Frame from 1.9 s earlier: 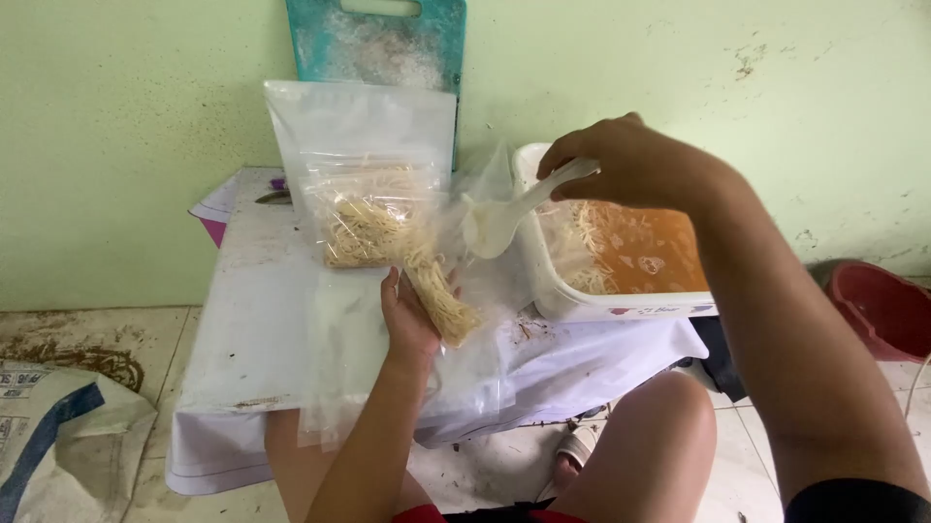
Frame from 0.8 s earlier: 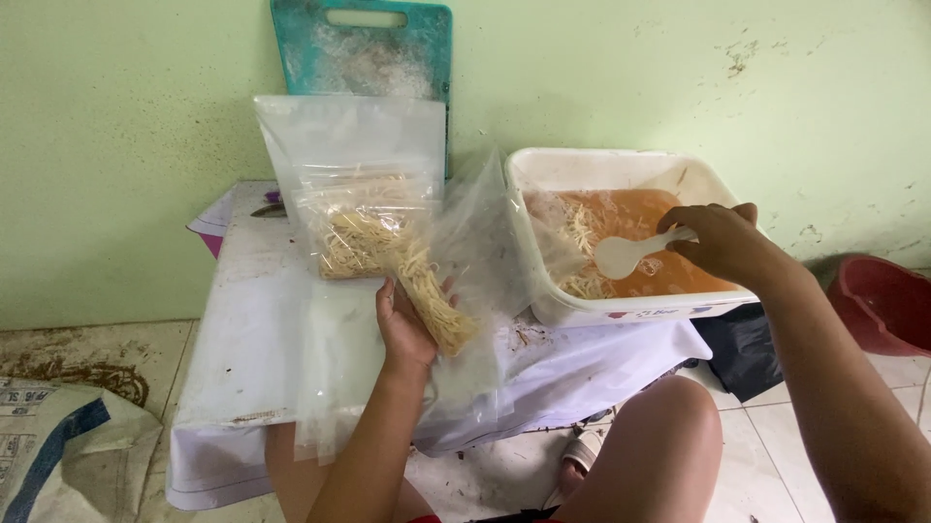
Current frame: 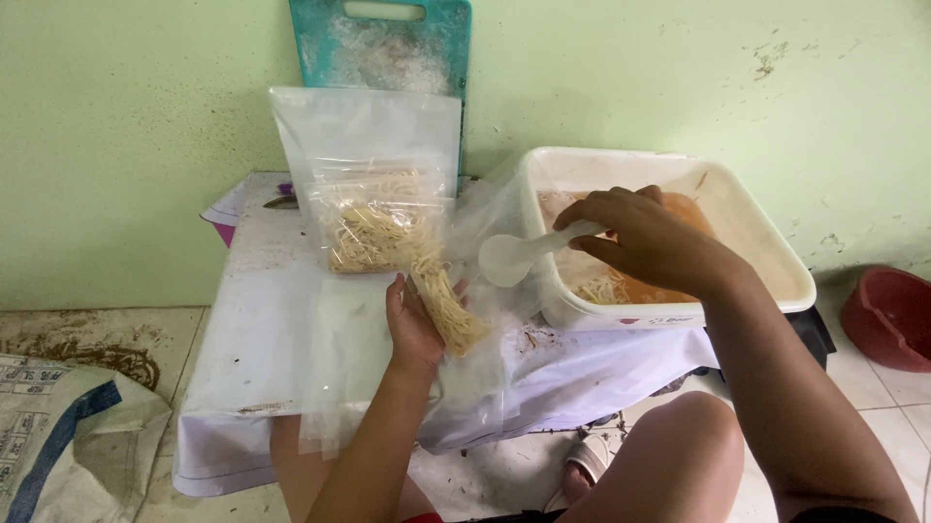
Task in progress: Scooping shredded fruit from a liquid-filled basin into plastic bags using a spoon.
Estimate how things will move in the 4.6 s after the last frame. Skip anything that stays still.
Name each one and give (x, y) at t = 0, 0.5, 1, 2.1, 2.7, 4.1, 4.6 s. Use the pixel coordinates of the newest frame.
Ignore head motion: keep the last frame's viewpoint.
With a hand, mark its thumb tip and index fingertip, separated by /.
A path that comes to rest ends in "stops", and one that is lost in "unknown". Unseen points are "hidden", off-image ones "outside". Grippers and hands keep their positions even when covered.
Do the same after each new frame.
white plastic spoon: (535, 247) (530, 246) (751, 201) (691, 259) (670, 216) (674, 207) (681, 209)
left hand: (398, 269)/(412, 261) (396, 269)/(413, 261) (406, 277)/(431, 264) (416, 270)/(432, 265) (410, 272)/(428, 266) stops
right hand: (579, 241)/(562, 224) (574, 247)/(566, 222) (810, 215)/(825, 191) (734, 261)/(732, 263) (699, 230)/(698, 224) (693, 236)/(702, 222) (698, 238)/(706, 223)

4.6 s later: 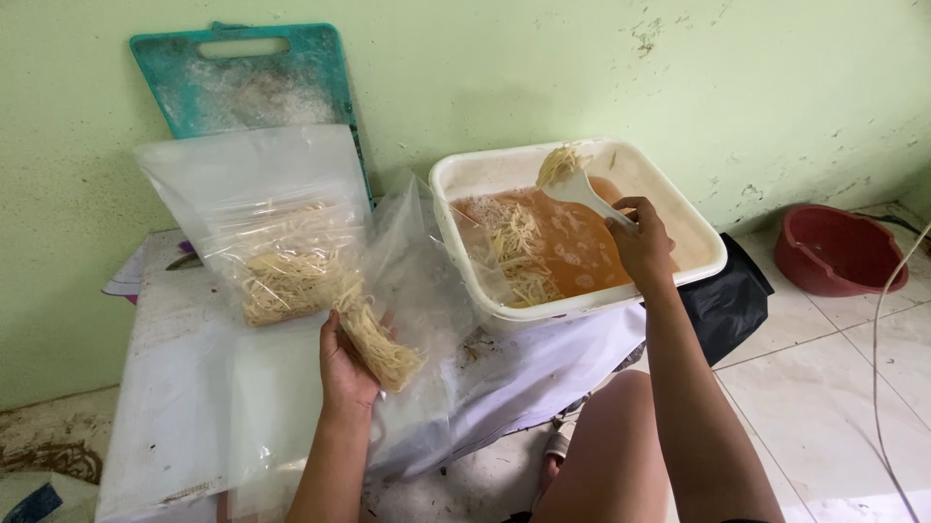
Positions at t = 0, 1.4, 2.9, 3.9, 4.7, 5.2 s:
white plastic spoon: (589, 198) (577, 199) (577, 196) (575, 200) (595, 156) (478, 179)
clear plastic bag of shredded fruit: (399, 298) (398, 295) (395, 294) (398, 296) (390, 303) (381, 306)
left hand: (329, 311)/(347, 301) (330, 312)/(347, 299) (328, 311)/(347, 298) (330, 312)/(349, 298) (314, 322)/(336, 302) (307, 341)/(337, 309)
right hand: (610, 224)/(615, 207) (606, 226)/(609, 210) (608, 225)/(610, 210) (606, 228)/(610, 211) (624, 191)/(635, 176) (546, 206)/(543, 164)

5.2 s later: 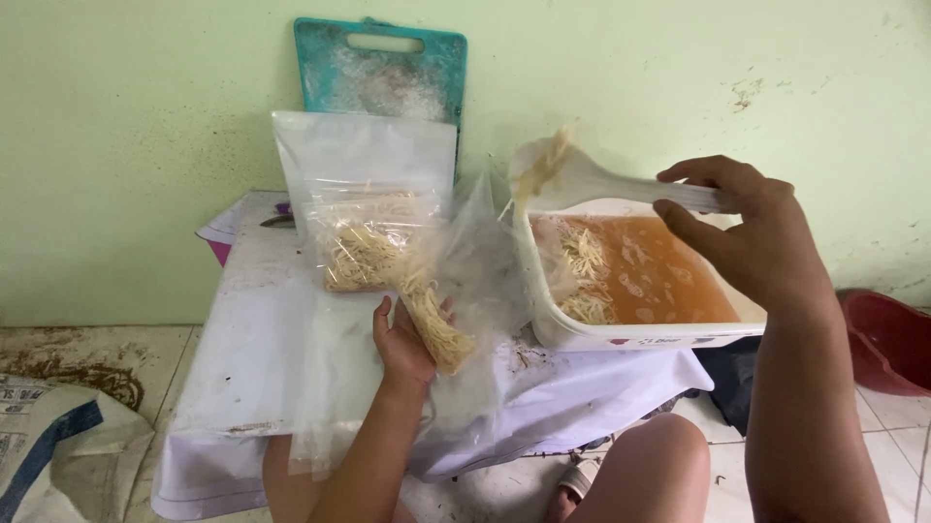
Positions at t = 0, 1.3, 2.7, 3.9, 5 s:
white plastic spoon: (604, 183) (463, 257) (718, 310) (643, 242) (670, 211)
left hand: (387, 303)/(413, 282) (377, 294)/(401, 279) (402, 290)/(419, 288) (400, 275)/(405, 284) (409, 273)/(416, 276)
right hand: (665, 217)/(669, 180) (496, 242)/(484, 235) (749, 282)/(760, 288) (664, 247)/(665, 245) (683, 240)/(701, 222)

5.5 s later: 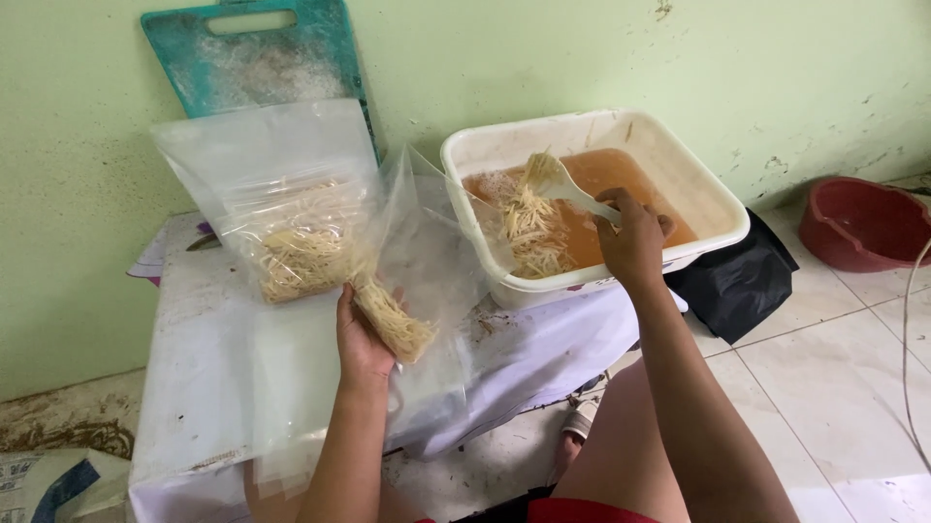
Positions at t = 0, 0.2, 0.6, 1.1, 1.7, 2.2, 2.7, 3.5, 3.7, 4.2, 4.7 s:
white plastic spoon: (569, 190) (572, 188) (585, 176) (586, 172) stops
right hand: (601, 223)/(598, 200) (602, 221)/(603, 199) (610, 215)/(613, 193) (610, 211)/(616, 191) (613, 210)/(617, 191) (615, 210)/(618, 191) (615, 211)/(620, 190) stops

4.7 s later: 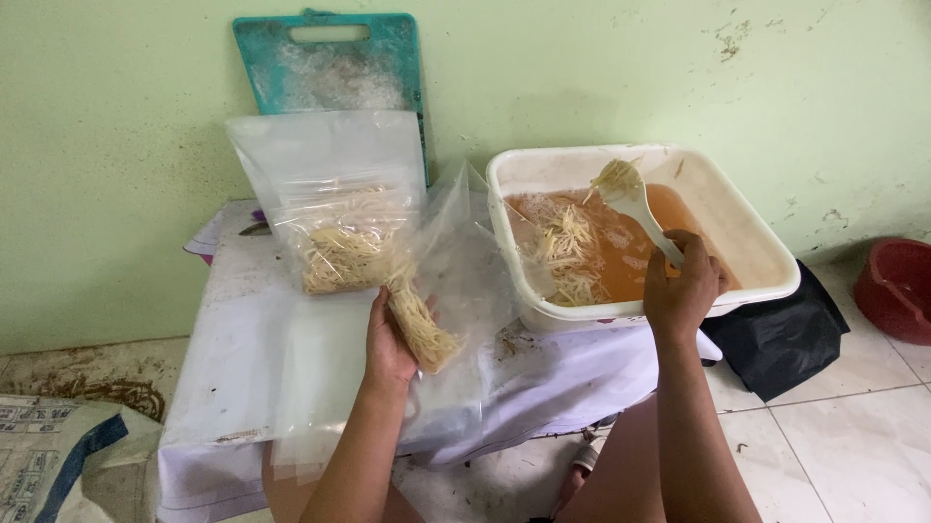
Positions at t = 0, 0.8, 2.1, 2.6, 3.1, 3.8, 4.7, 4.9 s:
white plastic spoon: (639, 209) (586, 177) (403, 269) (408, 283) (439, 307) (657, 105) (697, 291) (654, 268)
left hand: (381, 286)/(402, 281) (378, 297)/(402, 283) (362, 297)/(390, 283) stops
right hand: (658, 254)/(667, 235) (642, 231)/(660, 204) (427, 263)/(431, 247) (441, 278)/(432, 258) (464, 304)/(461, 284) (757, 113)/(750, 70) (733, 276)/(731, 280) (697, 265)/(692, 271)

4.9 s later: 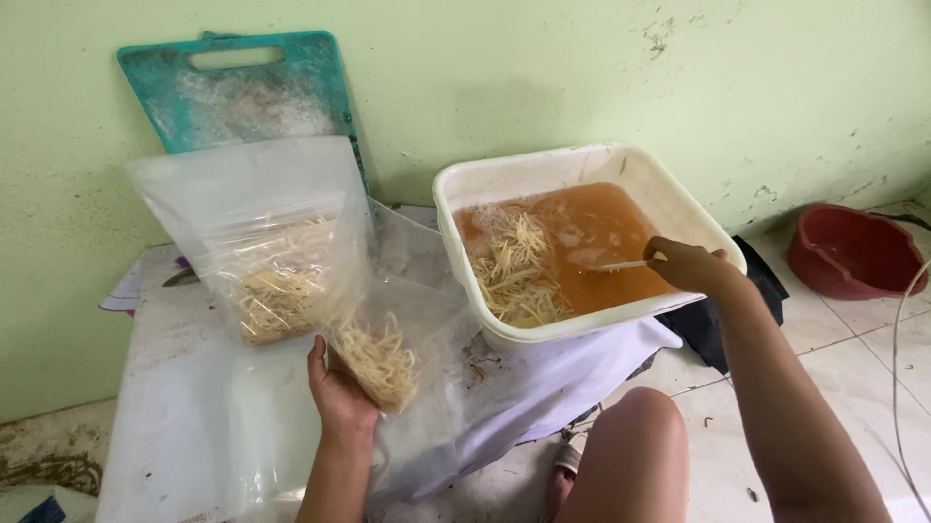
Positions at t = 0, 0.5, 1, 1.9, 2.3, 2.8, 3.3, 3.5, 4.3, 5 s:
white plastic spoon: (614, 266) (599, 208) (621, 184) (596, 189) (621, 185) (624, 203) (705, 264) (691, 276) (632, 230) (617, 201)
right hand: (655, 259)/(650, 265) (629, 214)/(628, 202) (641, 200)/(641, 197) (622, 202)/(622, 199) (649, 191)/(645, 192) (650, 216)/(646, 209) (729, 228)/(722, 241) (712, 248)/(710, 258) (655, 235)/(650, 220) (645, 215)/(640, 209)

